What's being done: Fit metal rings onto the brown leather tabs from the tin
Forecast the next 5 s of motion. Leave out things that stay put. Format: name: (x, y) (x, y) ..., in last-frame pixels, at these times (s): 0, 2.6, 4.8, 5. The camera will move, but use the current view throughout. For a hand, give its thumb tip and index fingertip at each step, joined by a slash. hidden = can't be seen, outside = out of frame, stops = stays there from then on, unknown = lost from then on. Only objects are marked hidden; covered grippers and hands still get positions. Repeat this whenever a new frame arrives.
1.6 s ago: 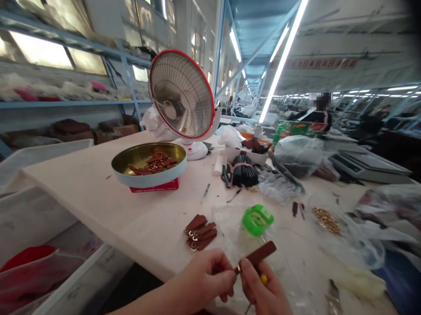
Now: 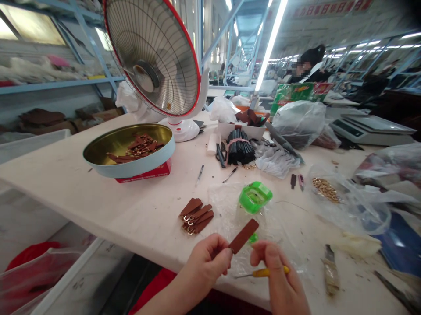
left hand: (231, 253)/(227, 258) (127, 157)/(124, 157) unknown

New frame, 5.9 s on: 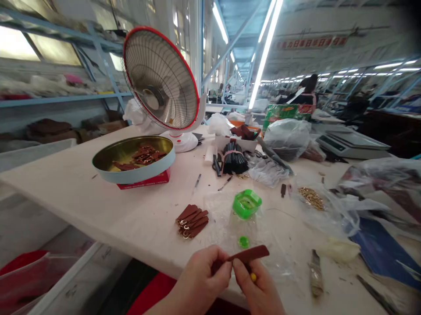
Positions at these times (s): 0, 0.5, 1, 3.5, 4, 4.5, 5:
yellow-handled awl: (253, 277) (268, 242) (266, 240) hidden hidden (233, 258) (248, 268)
brown leather tab with ring: (249, 255) (227, 233) (229, 230) hidden hidden hidden hidden
brown leather tab with ring: hidden hidden hidden hidden hidden (223, 231) (243, 243)
left hand: (230, 266)/(230, 273) (218, 242)/(217, 249) (220, 238)/(217, 243) (140, 163)/(138, 162) (135, 156)/(132, 157) (215, 239)/(211, 238) (223, 263)/(217, 266)
right hand: (236, 259)/(232, 271) (268, 226)/(263, 233) (265, 227)/(260, 234) unknown

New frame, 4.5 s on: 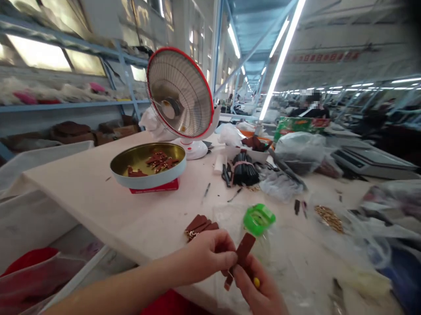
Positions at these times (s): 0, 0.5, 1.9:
yellow-handled awl: (256, 283) (271, 296) hidden
brown leather tab with ring: (243, 251) (263, 266) (264, 281)
left hand: (235, 258)/(230, 256) (242, 287)/(235, 288) (249, 286)/(240, 290)
right hand: (241, 263)/(234, 267) (248, 274)/(242, 277) unknown

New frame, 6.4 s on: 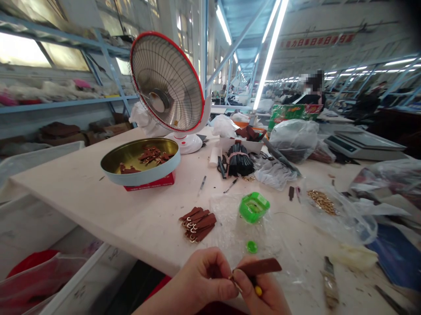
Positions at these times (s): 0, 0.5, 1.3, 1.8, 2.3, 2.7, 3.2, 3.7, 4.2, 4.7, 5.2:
yellow-handled awl: (258, 290) (258, 281) (258, 269) (259, 271) (257, 280) (255, 289) (256, 274) (283, 250) (298, 264) (292, 286) (271, 293)
brown leather tab with ring: (259, 268) (256, 272) (247, 251) (255, 249) (262, 266) (255, 269) (247, 254) (238, 234) (244, 237) (254, 257) (250, 262)
left hand: (239, 294)/(223, 280) (238, 286)/(223, 277) (241, 286)/(229, 276) (240, 274)/(228, 269) (245, 267)/(229, 272) (235, 272)/(225, 279) (231, 264)/(229, 270) (227, 243)/(222, 247) (234, 246)/(228, 251) (241, 271)/(235, 276) (234, 277)/(228, 280)

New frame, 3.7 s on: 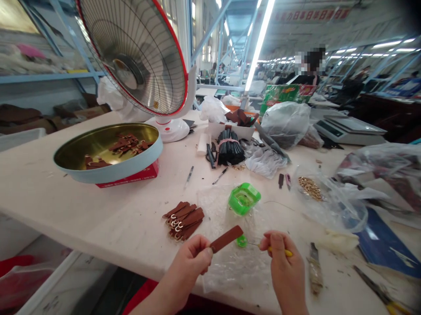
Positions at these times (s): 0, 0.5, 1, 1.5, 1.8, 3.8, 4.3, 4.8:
yellow-handled awl: (275, 251) (293, 271) (291, 313) outside (238, 288) hidden hidden (246, 294)
brown leather tab with ring: (226, 239) (233, 241) (244, 272) (240, 280) (231, 261) hidden hidden hidden
brown leather tab with ring: hidden hidden hidden hidden hidden (250, 258) (243, 263) (234, 268)
left hand: (213, 251)/(207, 256) (221, 254)/(214, 259) (229, 295)/(221, 298) (220, 301)/(213, 303) (216, 289)/(206, 285) (213, 288)/(204, 281) (213, 289)/(206, 293) outside/(211, 300)
right hand: (275, 235)/(266, 240) (301, 253)/(283, 258) (329, 299)/(291, 302) (252, 294)/(244, 300) (214, 275)/(215, 277) unknown

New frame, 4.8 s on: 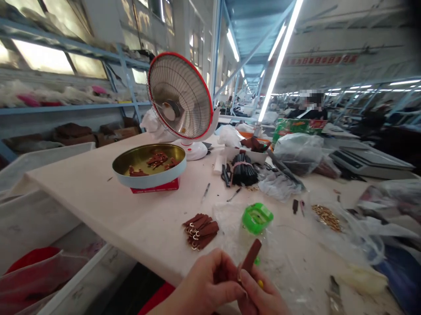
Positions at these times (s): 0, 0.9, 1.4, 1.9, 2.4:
yellow-handled awl: (260, 284) (267, 292) (263, 285) (262, 286) (275, 283)
brown leather tab with ring: (250, 260) (259, 265) (255, 259) (255, 259) (250, 259)
left hand: (246, 291)/(232, 279) (247, 280)/(234, 285) (239, 276)/(235, 284) (245, 273)/(236, 274) (239, 274)/(236, 274)
right hand: (242, 270)/(236, 277) (248, 270)/(243, 281) (242, 266)/(238, 274) (245, 267)/(240, 276) (260, 261)/(254, 265)

